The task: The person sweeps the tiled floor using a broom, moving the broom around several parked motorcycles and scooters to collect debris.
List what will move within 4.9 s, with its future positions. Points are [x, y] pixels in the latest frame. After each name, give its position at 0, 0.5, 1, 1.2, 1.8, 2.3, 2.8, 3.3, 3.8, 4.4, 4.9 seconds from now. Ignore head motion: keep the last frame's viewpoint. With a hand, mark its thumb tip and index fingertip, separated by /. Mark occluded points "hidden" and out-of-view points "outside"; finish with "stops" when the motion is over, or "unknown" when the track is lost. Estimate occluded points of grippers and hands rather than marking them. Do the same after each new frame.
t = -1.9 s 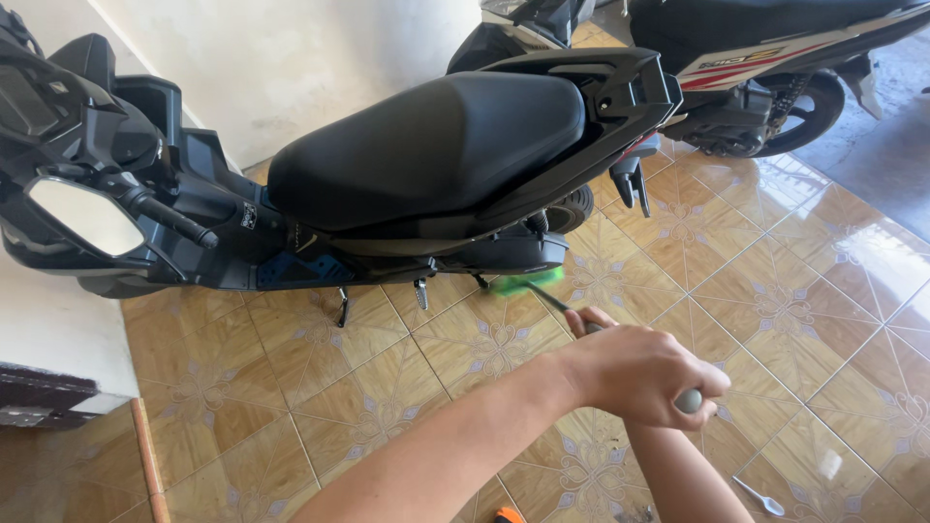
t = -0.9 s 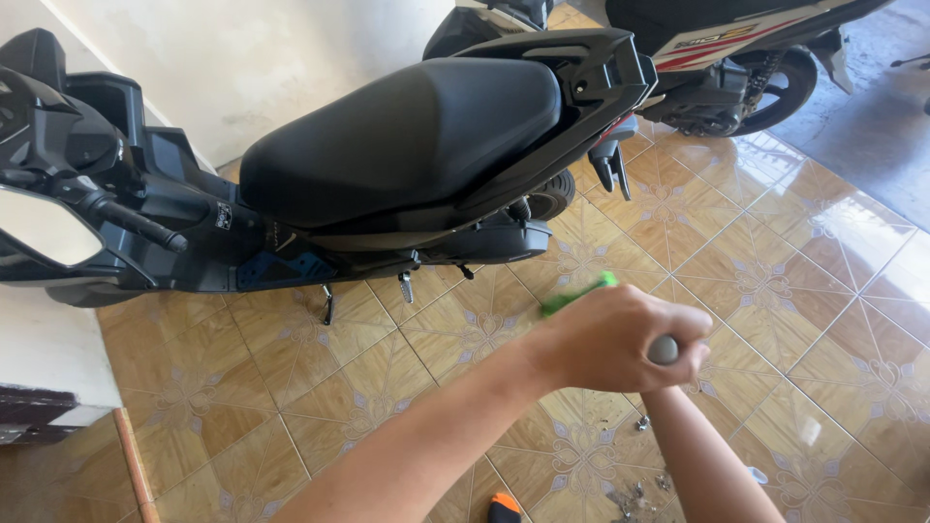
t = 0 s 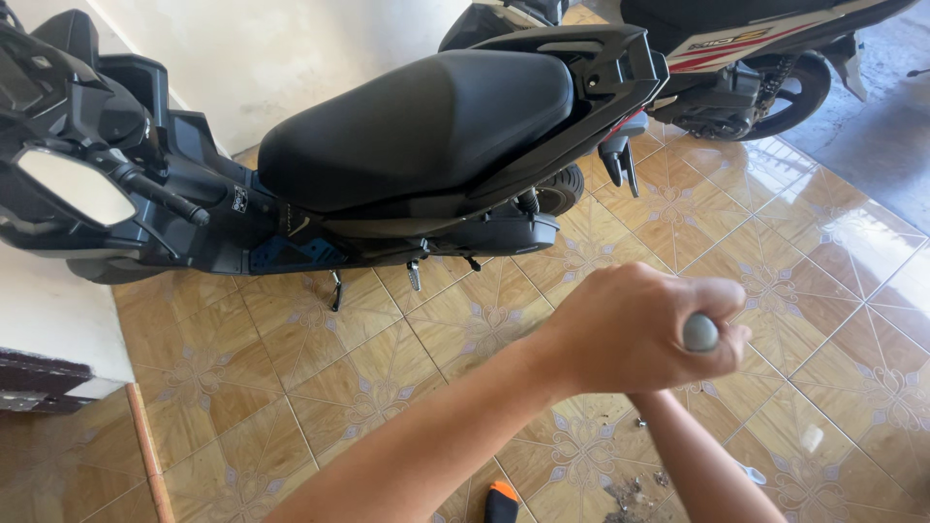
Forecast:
broom with green bristles and grey handle: [668, 328] [604, 371] [574, 439] [568, 431] [456, 419] [686, 398] [543, 352] [626, 333] [666, 351] [757, 427] [704, 476]
left hand: [721, 339]/[693, 341] [649, 399]/[620, 403] [601, 468]/[570, 489] [572, 461]/[547, 481] [613, 437]/[584, 449] [787, 434]/[757, 452] [716, 361]/[701, 373] [778, 406]/[772, 407] [837, 432]/[824, 433] outside/[895, 503] outside
right hand: [625, 320]/[601, 316] [556, 335]/[522, 314] [518, 403]/[501, 396] [541, 392]/[539, 376] [478, 354]/[454, 342] [603, 360]/[607, 331] [503, 339]/[513, 345] [589, 314]/[589, 314] [638, 330]/[645, 335] [684, 374]/[659, 341] [779, 429]/[743, 431]

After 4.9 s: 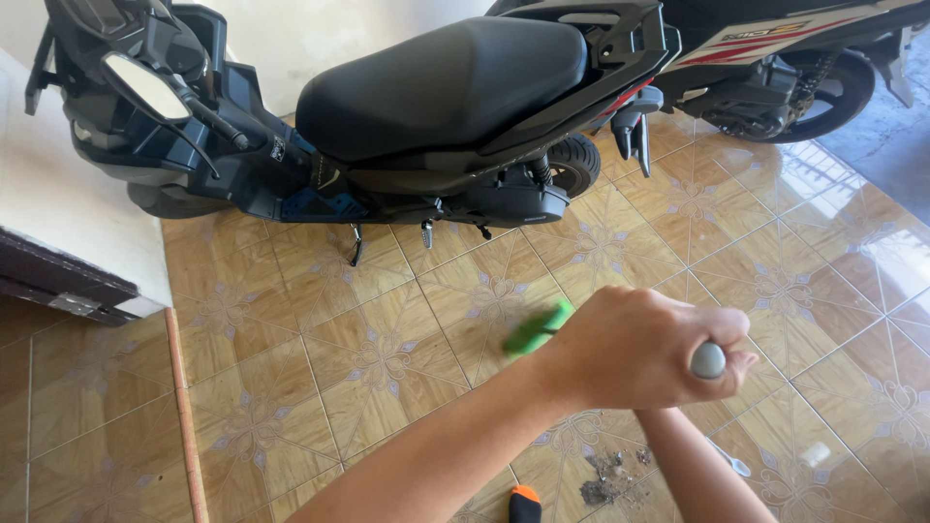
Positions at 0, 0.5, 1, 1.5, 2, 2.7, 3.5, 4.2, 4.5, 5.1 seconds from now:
broom with green bristles and grey handle: [618, 343] [576, 314] [718, 304] [696, 275] [619, 340] [705, 436] outside [749, 463] [774, 441] [744, 385]
left hand: [732, 353]/[704, 361] [796, 299]/[758, 316] [857, 267]/[823, 273] [773, 226]/[734, 245] [647, 313]/[626, 318] outside outside outside outside/[929, 459] [831, 474]/[817, 460]
right hand: [691, 323]/[662, 324] [550, 301]/[552, 311] [678, 272]/[664, 302] [681, 243]/[657, 257] [637, 322]/[611, 329] [673, 416]/[653, 440] [755, 475]/[790, 482] [733, 426]/[724, 438] [739, 427]/[718, 444] [728, 360]/[725, 371]

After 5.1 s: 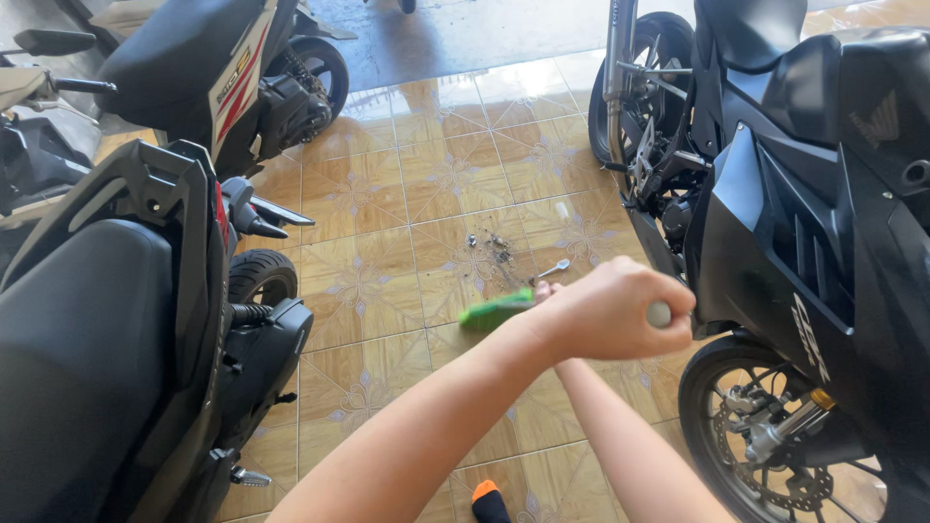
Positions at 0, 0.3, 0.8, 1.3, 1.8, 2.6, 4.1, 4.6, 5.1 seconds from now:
broom with green bristles and grey handle: [567, 309] [562, 294] [595, 289] [621, 309] [618, 308] [656, 307] [713, 182] [646, 219] [618, 155]
white plastic spoon: [555, 269] [555, 269] [555, 269] [555, 269] [555, 269] [555, 269] [535, 195] [481, 130] [481, 130]
left hand: [687, 323]/[669, 322] [679, 223]/[647, 248] [665, 280]/[644, 282] [722, 200]/[686, 234] [725, 228]/[694, 245] [717, 198]/[696, 223] [793, 100]/[756, 120] [710, 105]/[697, 128] [708, 119]/[683, 127]
right hand: [530, 294]/[536, 300] [536, 283]/[543, 296] [523, 289]/[542, 286] [593, 314]/[600, 336] [591, 300]/[596, 299] [631, 317]/[637, 334] [630, 183]/[635, 191] [618, 243]/[622, 261] [598, 181]/[604, 169]

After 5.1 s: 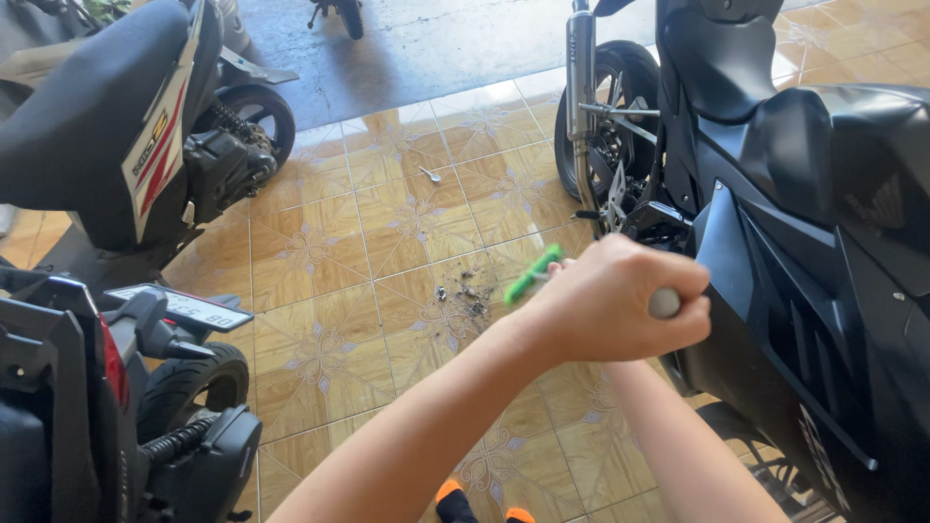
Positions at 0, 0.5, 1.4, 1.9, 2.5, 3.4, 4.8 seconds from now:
broom with green bristles and grey handle: [581, 285] [549, 336] [524, 322] [519, 271] [604, 296] [599, 262] [577, 161]
left hand: [697, 308]/[664, 310] [603, 242]/[589, 268] [541, 228]/[526, 253] [545, 217]/[516, 232] [605, 223]/[593, 241] [584, 170]/[576, 186] [623, 68]/[609, 91]
right hand: [561, 287]/[567, 267] [533, 335]/[539, 352] [521, 325]/[527, 343] [489, 279]/[505, 247] [596, 306]/[602, 316] [590, 279]/[594, 291] [550, 180]/[554, 184]

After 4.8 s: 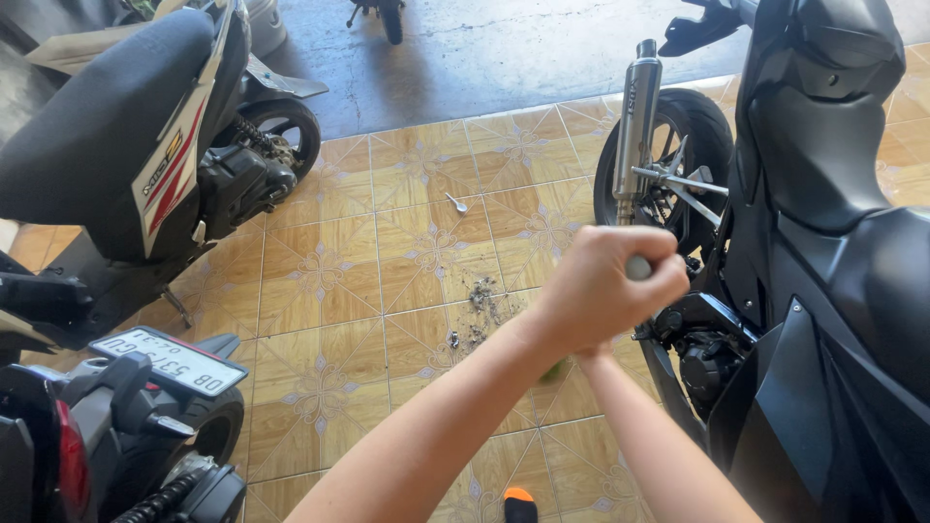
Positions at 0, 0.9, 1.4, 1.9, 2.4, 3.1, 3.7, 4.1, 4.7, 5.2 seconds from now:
broom with green bristles and grey handle: [599, 312] [610, 331] [548, 352] outside outside [511, 475] [481, 472] [435, 498] outside outside
left hand: [676, 264]/[650, 289] [730, 254]/[702, 280] [661, 318]/[633, 357] outside outside [539, 359]/[535, 386] [472, 365]/[486, 410] [473, 444]/[475, 461] outside outside
right hand: [565, 295]/[570, 297] [564, 322]/[567, 325] [491, 333]/[493, 329] outside [441, 432]/[419, 423] [482, 481]/[460, 468] [455, 461]/[432, 448] [404, 521]/[383, 507] [325, 519]/[314, 496] outside

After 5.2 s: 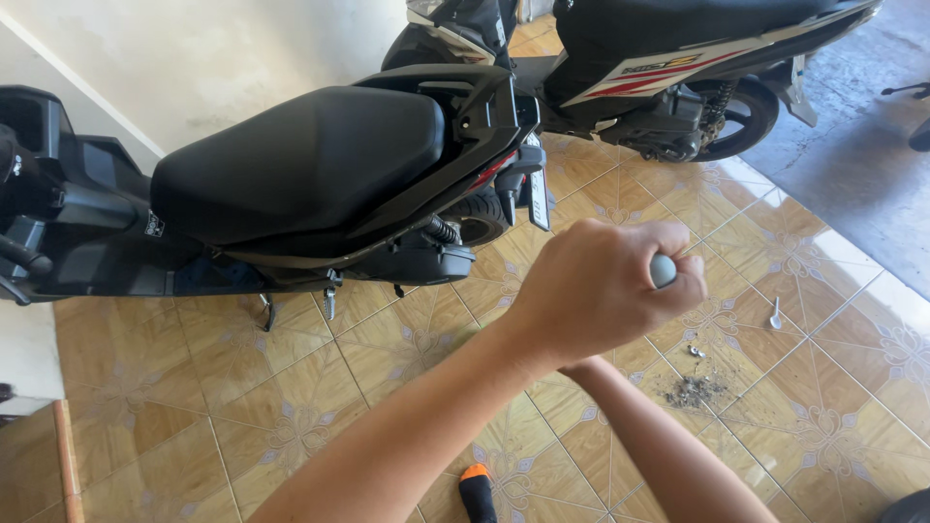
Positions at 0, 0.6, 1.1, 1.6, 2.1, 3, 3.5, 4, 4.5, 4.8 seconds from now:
broom with green bristles and grey handle: [574, 317] [542, 282] [564, 255] [625, 244] [633, 222] [750, 215] [758, 186] [723, 137] [721, 114] [657, 106]
left hand: [685, 265]/[662, 291] [626, 157]/[607, 196] [649, 209]/[632, 233] [714, 123]/[690, 157] [809, 155]/[793, 172] outside/[915, 143] outside [847, 53]/[827, 77] outside [826, 15]/[812, 39]
right hand: [524, 338]/[517, 315] [508, 297]/[513, 285] [550, 252]/[537, 248] [588, 253]/[594, 241] [604, 227]/[610, 242] [668, 247]/[664, 249] [673, 212]/[676, 205] [660, 179]/[650, 171] [664, 155]/[664, 141] [620, 161]/[615, 154]

